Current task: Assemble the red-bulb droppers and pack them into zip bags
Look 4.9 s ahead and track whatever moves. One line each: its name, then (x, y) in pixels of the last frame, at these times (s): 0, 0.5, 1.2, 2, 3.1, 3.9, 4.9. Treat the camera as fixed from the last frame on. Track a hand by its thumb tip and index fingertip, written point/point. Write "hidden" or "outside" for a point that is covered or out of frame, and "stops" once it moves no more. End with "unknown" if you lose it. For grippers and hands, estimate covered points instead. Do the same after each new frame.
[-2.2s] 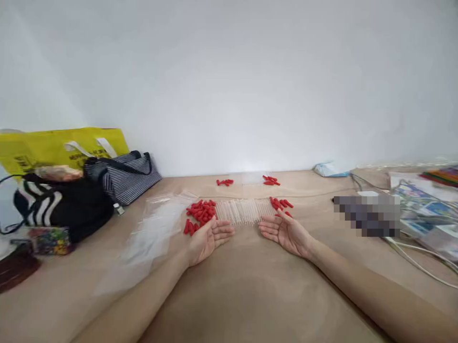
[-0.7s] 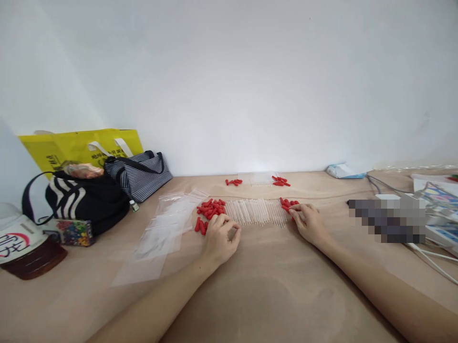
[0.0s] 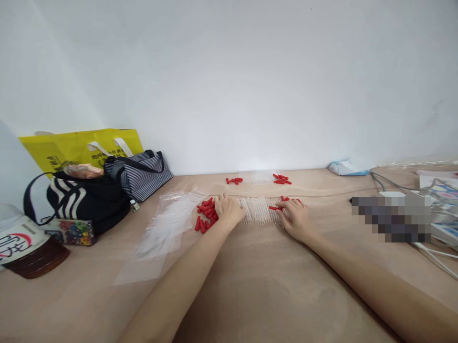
red rubber bulb: (275, 208) (275, 209) (267, 221) (262, 226) (267, 233) (266, 234) (264, 213)
left hand: (242, 206)/(235, 206) (241, 205)/(237, 207) (236, 230)/(245, 229) (239, 230)/(248, 228) (247, 235)/(252, 236) (248, 237)/(253, 237) (245, 228)/(247, 232)
right hand: (279, 212)/(276, 209) (280, 214)/(274, 210) (273, 224)/(264, 222) (262, 230)/(257, 229) (260, 236)/(258, 239) (258, 239)/(256, 240) (257, 220)/(260, 216)

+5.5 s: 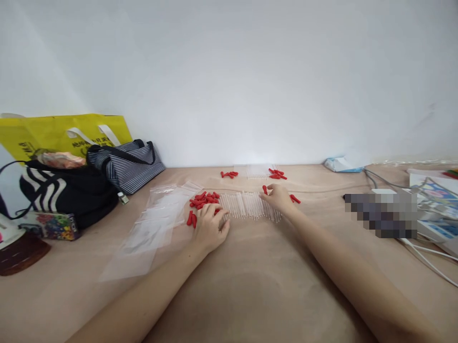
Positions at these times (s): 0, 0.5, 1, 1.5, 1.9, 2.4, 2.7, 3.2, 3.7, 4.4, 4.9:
red rubber bulb: hidden hidden (292, 209) (269, 210) (263, 221) (257, 223) (259, 225) (261, 229) (260, 231) (277, 183) (267, 192)
clear glass dropper tube: hidden hidden hidden (248, 210) (247, 222) (246, 222) (248, 224) (249, 229) (249, 230) (276, 202) (273, 207)
left hand: (228, 220)/(229, 215) (231, 208)/(228, 205) (242, 199)/(235, 200) (240, 208)/(239, 211) (240, 226)/(244, 225) (239, 226)/(246, 224) (238, 227)/(248, 224) (236, 232)/(249, 230) (236, 233)/(250, 231) (240, 222)/(242, 217) (240, 227)/(241, 228)
right hand: (262, 195)/(266, 190) (277, 202)/(282, 203) (290, 214)/(291, 213) (269, 211)/(273, 208) (256, 226)/(252, 218) (253, 229)/(251, 228) (254, 229)/(252, 230) (255, 234)/(251, 236) (252, 235)/(249, 236) (270, 189)/(269, 187) (265, 194)/(269, 191)

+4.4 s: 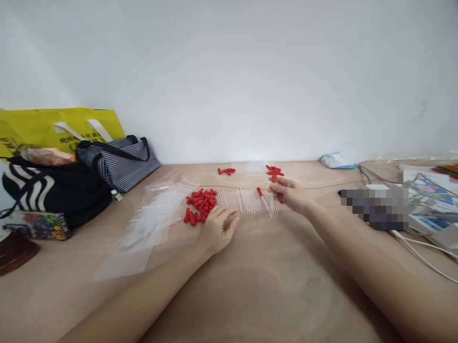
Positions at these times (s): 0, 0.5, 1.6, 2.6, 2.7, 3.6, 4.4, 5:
red rubber bulb: (274, 179) (264, 189) stops
red rubber bulb: hidden hidden (282, 200) (253, 217) (251, 220) (255, 223) (258, 226) (262, 215)
left hand: (237, 219)/(239, 214) (238, 224)/(239, 224) (238, 197)/(236, 199) (234, 222)/(239, 222) (234, 223)/(239, 223) (239, 226)/(245, 224) (243, 228)/(247, 227) (241, 225)/(242, 227)
right hand: (268, 186)/(266, 183) (262, 191)/(266, 187) (280, 196)/(285, 202) (249, 226)/(250, 218) (248, 227)/(247, 222) (250, 227)/(246, 229) (250, 230)/(247, 231) (253, 224)/(251, 216)

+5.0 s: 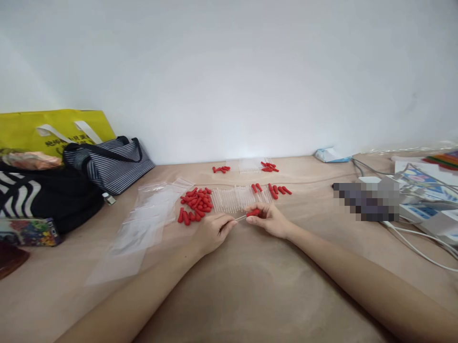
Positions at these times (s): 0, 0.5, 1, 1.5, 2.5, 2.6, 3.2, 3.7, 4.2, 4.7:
red rubber bulb: (253, 212) (267, 177) (261, 187) stops
clear glass dropper tube: (239, 218) (268, 196) (267, 201) stops
red rubber bulb: hidden hidden hidden (275, 198) (253, 204) (251, 214) (248, 217) (249, 219) (250, 225) (248, 226)
clear glass dropper tube: hidden hidden hidden hidden (236, 210) (236, 217) (235, 217) (237, 218) (237, 225) (236, 224)
left hand: (235, 223)/(236, 225) (237, 222)/(238, 221) (236, 224)/(237, 227) (220, 198)/(217, 199) (227, 213)/(228, 214) (225, 219)/(230, 219) (226, 218)/(231, 220) (226, 222)/(237, 219) (226, 227)/(237, 224) (228, 227)/(237, 226)
right hand: (246, 221)/(245, 214) (261, 184)/(262, 189) (263, 187)/(267, 192) (271, 195)/(281, 198) (253, 206)/(254, 200) (250, 217)/(247, 215) (247, 222)/(244, 221) (247, 222)/(243, 222) (245, 229)/(243, 229) (242, 229)/(241, 230)

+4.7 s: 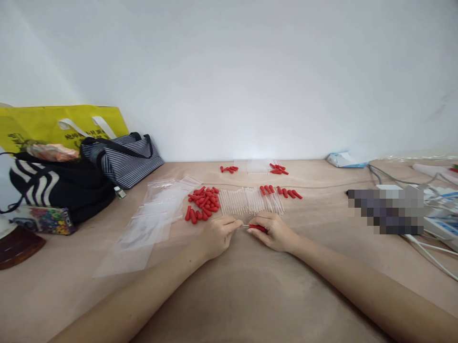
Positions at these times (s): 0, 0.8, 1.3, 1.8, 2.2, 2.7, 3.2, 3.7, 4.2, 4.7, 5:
red rubber bulb: (257, 228) (262, 212) (281, 184) (275, 189) stops
clear glass dropper tube: (245, 226) (246, 219) (283, 202) stops
red rubber bulb: hidden hidden hidden (282, 192) (283, 192) (284, 191) (260, 220) (259, 222) (257, 223) (260, 226) (259, 229)
clear glass dropper tube: hidden hidden hidden hidden (221, 204) (217, 211) (235, 229) (245, 224) (246, 223) (248, 226) (248, 229)
left hand: (236, 227)/(245, 227) (239, 226)/(245, 219) (233, 214)/(231, 209) (229, 213)/(221, 210) (221, 216)/(215, 216) (213, 221)/(207, 224) (222, 234)/(220, 238) (240, 224)/(237, 228) (241, 224)/(242, 228) (244, 227)/(248, 230) (244, 229)/(248, 232)
right hand: (250, 231)/(249, 232) (254, 220)/(254, 215) (277, 189)/(287, 180) (280, 189)/(284, 191) (281, 192)/(284, 192) (283, 191)/(286, 189) (265, 223)/(266, 219) (258, 224)/(254, 225) (256, 227)/(254, 226) (254, 230)/(251, 232) (253, 234)/(249, 233)

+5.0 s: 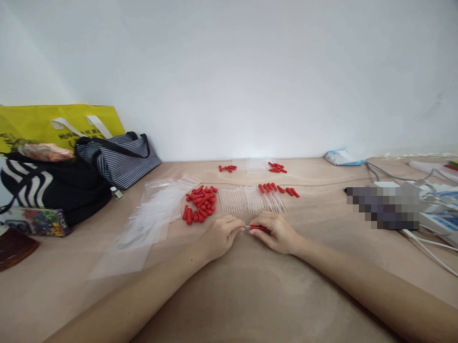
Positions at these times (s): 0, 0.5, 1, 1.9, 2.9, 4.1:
red rubber bulb: (258, 228) (256, 227) (259, 221) (268, 179) (268, 188) (268, 188)
clear glass dropper tube: (247, 228) (245, 227) (245, 222) (271, 196) (274, 203) (274, 203)
red rubber bulb: (290, 191) (290, 191) (290, 191) hidden (291, 192) (259, 228)
left hand: (243, 228)/(247, 231) (243, 227)/(247, 230) (242, 224)/(244, 226) (235, 221)/(237, 220) (222, 198)/(218, 196) (234, 223)/(239, 224)
right hand: (252, 233)/(248, 232) (250, 231)/(246, 230) (253, 225)/(250, 225) (266, 186)/(264, 176) (288, 191)/(290, 191) (257, 232)/(251, 226)

